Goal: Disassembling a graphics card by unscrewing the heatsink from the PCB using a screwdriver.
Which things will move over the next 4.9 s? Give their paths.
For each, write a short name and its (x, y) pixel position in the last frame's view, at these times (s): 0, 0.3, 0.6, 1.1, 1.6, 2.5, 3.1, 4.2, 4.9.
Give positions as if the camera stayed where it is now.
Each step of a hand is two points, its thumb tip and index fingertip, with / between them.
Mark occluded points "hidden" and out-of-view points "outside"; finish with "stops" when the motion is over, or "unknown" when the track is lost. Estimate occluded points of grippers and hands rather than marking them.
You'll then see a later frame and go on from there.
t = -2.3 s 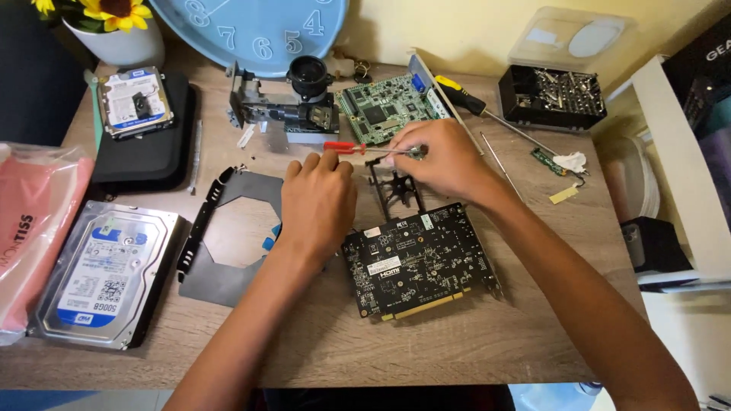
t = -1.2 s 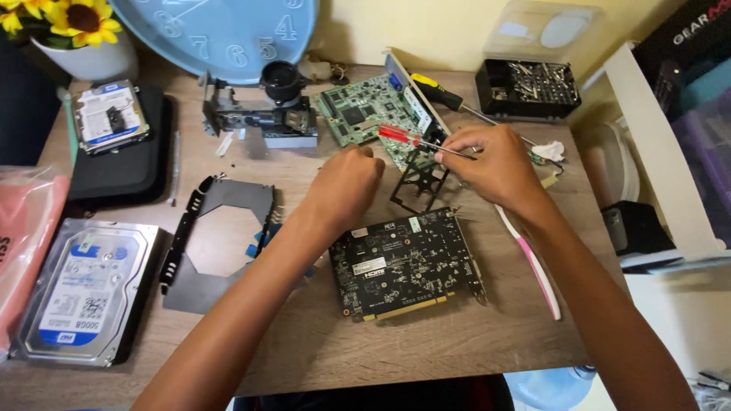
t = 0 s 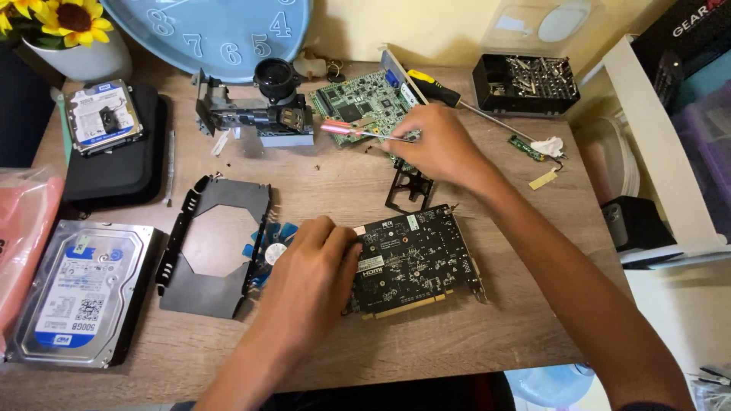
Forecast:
red-handled screwdriver: (363, 132) (352, 126) (353, 127) (401, 133) (504, 146) (437, 175) (362, 196) (334, 204) (352, 209)
left hand: (359, 247)/(351, 244) (347, 256)/(340, 245) (351, 258)/(342, 245) (364, 266)/(347, 245) (402, 318)/(374, 254) (404, 318)/(368, 257) (351, 261)/(352, 230) (337, 192)/(315, 194) (350, 204)/(364, 168)
right hand: (381, 145)/(386, 146) (369, 137)/(373, 137) (370, 137)/(372, 137) (421, 154)/(417, 140) (481, 167)/(443, 176) (401, 205)/(400, 236) (359, 231)/(371, 242) (363, 252)/(363, 244) (370, 249)/(378, 251)

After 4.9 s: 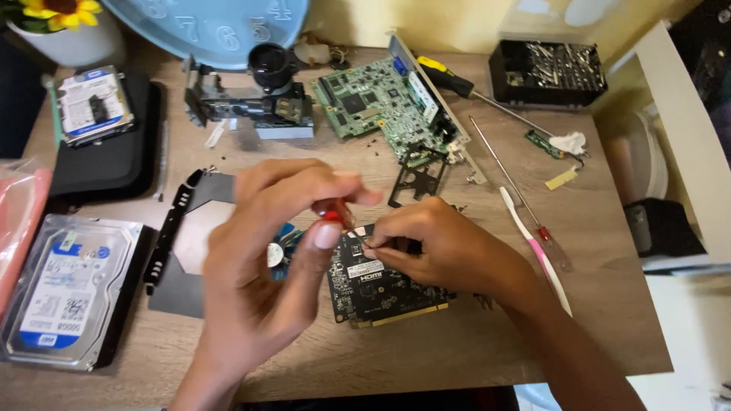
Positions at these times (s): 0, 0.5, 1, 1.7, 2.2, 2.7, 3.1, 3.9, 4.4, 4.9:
red-handled screwdriver: (344, 218) (332, 223) (383, 189) (367, 211) (352, 204) (363, 190) (358, 218) (363, 160) (375, 145) (380, 141)
left hand: (334, 220)/(353, 178) (353, 224)/(330, 204) (374, 245)/(385, 209) (373, 239)/(371, 236) (379, 222)/(354, 239) (382, 232)/(363, 236) (383, 244)/(352, 276) (367, 224)/(360, 224) (368, 266)/(364, 241) (377, 263)/(374, 245)
right hand: (367, 257)/(375, 259) (365, 263)/(359, 252) (371, 249)/(366, 249) (360, 250)/(376, 246) (364, 247)/(368, 244) (374, 240)/(400, 254) (372, 252)/(388, 265) (377, 239)/(378, 248) (372, 237)/(375, 235) (374, 234)/(375, 235)

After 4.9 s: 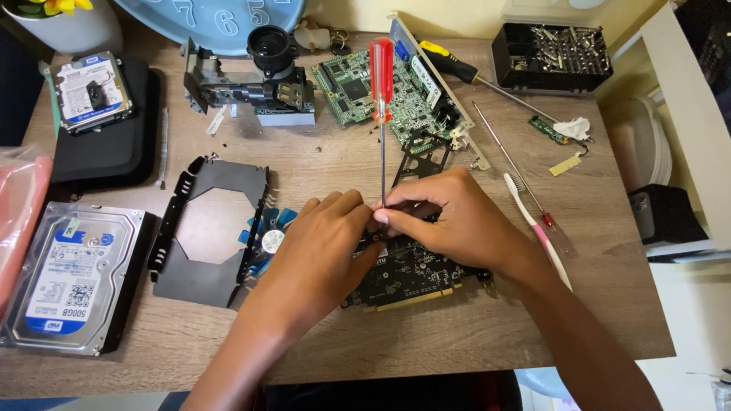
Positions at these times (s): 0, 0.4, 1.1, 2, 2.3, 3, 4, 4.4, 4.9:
red-handled screwdriver: (383, 123) (393, 117) (495, 75) (549, 145) (547, 115) (418, 175) (417, 257) (394, 278) (373, 279)
left hand: (379, 248)/(376, 231) (383, 237)/(382, 231) (299, 172)/(295, 167) (301, 154)/(304, 153) (303, 167)/(301, 151) (385, 287)/(368, 250) (396, 263)/(398, 199) (372, 243)/(404, 226) (406, 266)/(348, 265)
right hand: (377, 218)/(378, 219) (379, 211)/(377, 216) (437, 160)/(430, 151) (439, 168)/(433, 167) (441, 173)/(442, 146) (386, 246)/(387, 251) (407, 271)/(407, 275) (391, 283)/(396, 275) (390, 284)/(378, 266)

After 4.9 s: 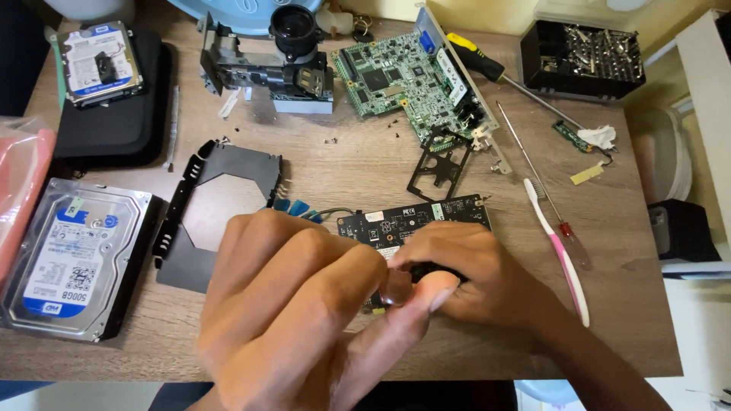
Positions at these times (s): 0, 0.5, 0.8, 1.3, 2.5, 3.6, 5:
red-handled screwdriver: (396, 287) (416, 272) (415, 263) (391, 238) (412, 236) (395, 235) (482, 166)
left hand: (446, 281)/(381, 275) (411, 286)/(430, 273) (407, 277)/(439, 259) (415, 259)/(393, 264) (414, 270)/(414, 260) (441, 270)/(386, 277) (379, 246)/(380, 249)
right hand: (409, 289)/(395, 268) (404, 288)/(404, 281) (403, 284)/(392, 249) (402, 275)/(401, 282) (402, 277)/(405, 275) (422, 280)/(392, 266) (430, 236)/(410, 231)

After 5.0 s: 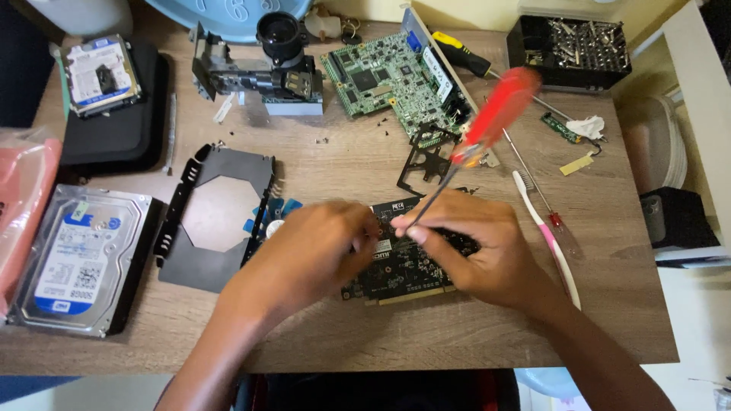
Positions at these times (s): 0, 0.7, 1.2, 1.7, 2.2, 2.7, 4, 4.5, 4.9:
red-handled screwdriver: (460, 160) (508, 168) (500, 169) (480, 163) (474, 162) (484, 141) (479, 140) (485, 132) (465, 151)
black graphics card: (410, 247) (410, 247) (410, 247) (410, 247) (410, 247) (410, 247) (408, 235) (407, 228) (408, 225)
left hand: (370, 241)/(371, 245) (308, 147)/(320, 138) (310, 151)/(312, 150) (301, 150)/(314, 140) (307, 145)/(306, 141) (367, 221)/(361, 197) (394, 289)/(377, 251) (389, 279)/(374, 244) (389, 281)/(374, 243)
right hand: (413, 229)/(395, 225) (413, 232)/(408, 236) (411, 228)/(406, 233) (410, 231)/(415, 244) (408, 232)/(418, 244) (431, 221)/(427, 229) (434, 225)/(434, 215) (435, 220)/(435, 204) (428, 228)/(428, 216)

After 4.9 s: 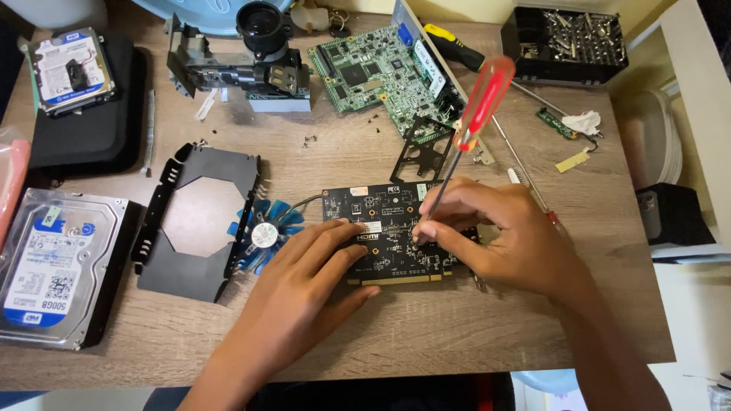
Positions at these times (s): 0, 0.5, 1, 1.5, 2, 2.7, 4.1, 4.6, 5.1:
red-handled screwdriver: (460, 152) (471, 192) (450, 182) (429, 281) (442, 240) (440, 222) (432, 222) (413, 222) (460, 164)
left hand: (381, 289)/(366, 249) (441, 193)/(489, 129) (495, 182)/(484, 140) (530, 315)/(421, 275) (421, 250)/(429, 234) (437, 253)/(446, 201) (427, 248)/(432, 231) (444, 242)/(415, 232) (416, 273)/(406, 243)
right hand: (422, 233)/(422, 220) (433, 240)/(441, 247) (437, 243)/(440, 244) (422, 258)/(434, 275) (432, 248)/(429, 256) (435, 256)/(428, 238) (428, 250)/(426, 250) (418, 249)/(431, 252) (423, 231)/(425, 220)

